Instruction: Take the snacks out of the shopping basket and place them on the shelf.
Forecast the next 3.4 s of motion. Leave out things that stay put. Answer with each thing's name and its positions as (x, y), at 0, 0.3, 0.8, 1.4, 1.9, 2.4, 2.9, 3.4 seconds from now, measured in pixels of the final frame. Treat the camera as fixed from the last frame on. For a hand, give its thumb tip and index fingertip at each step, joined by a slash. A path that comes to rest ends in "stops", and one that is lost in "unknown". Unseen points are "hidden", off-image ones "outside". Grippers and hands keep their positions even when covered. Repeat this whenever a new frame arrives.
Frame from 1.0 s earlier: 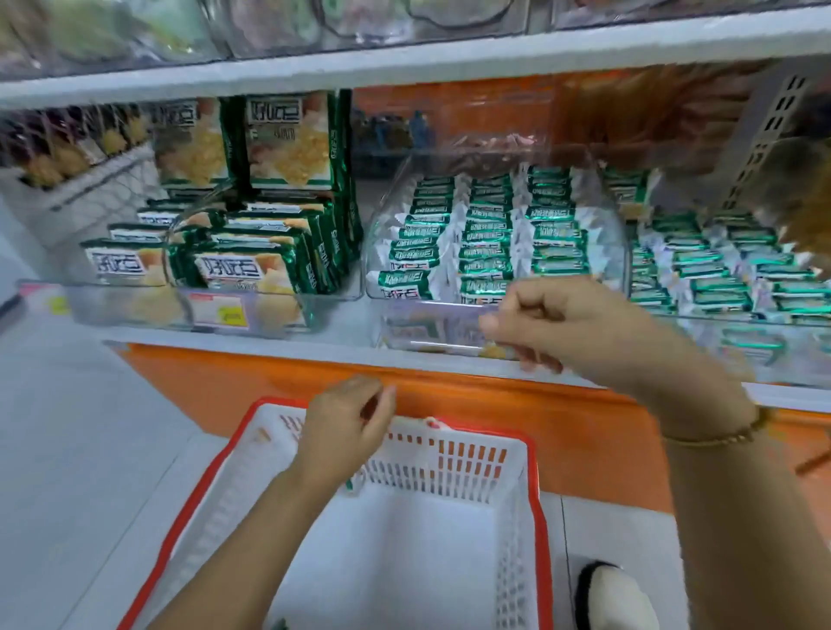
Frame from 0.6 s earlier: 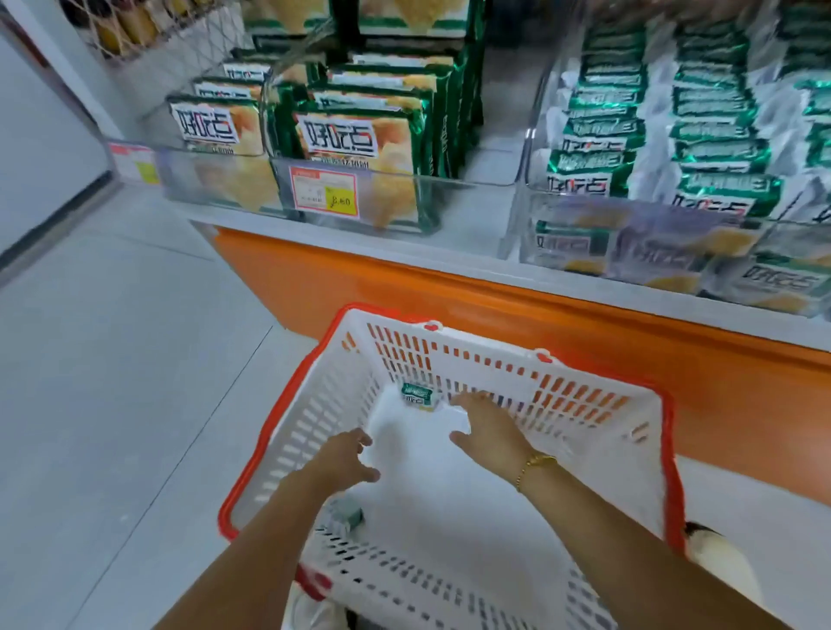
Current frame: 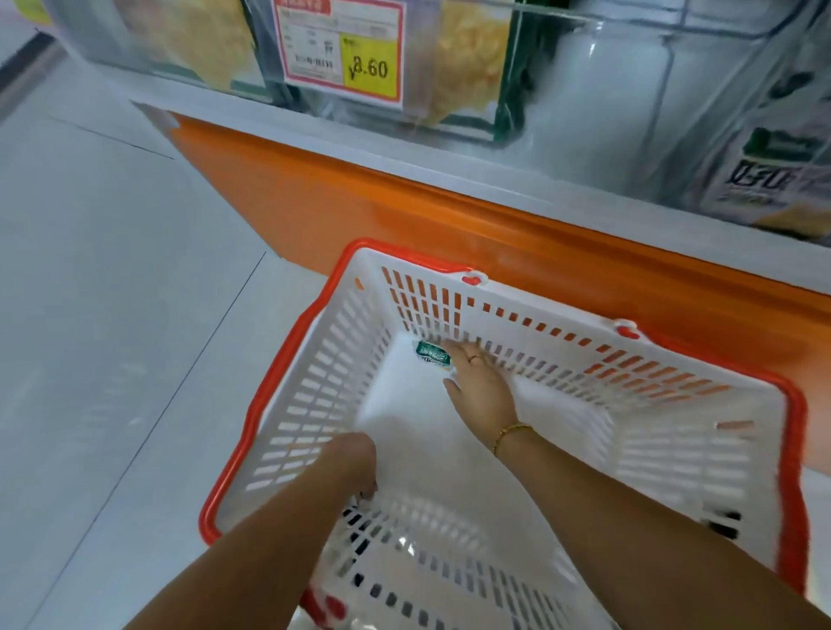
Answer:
small green and white biscuit packet: (435, 355) (433, 367) (512, 363) (816, 357) outside hidden outside outside
small green and white biscuit packet: (363, 475) (368, 467) (442, 395) outside hidden hidden hidden hidden
left hand: (368, 492)/(359, 465) (388, 462)/(372, 459) (432, 370)/(443, 365) (703, 361)/(747, 339) unknown
right hand: (447, 375)/(445, 335) (453, 363)/(448, 347) (528, 382)/(529, 373) outside unknown

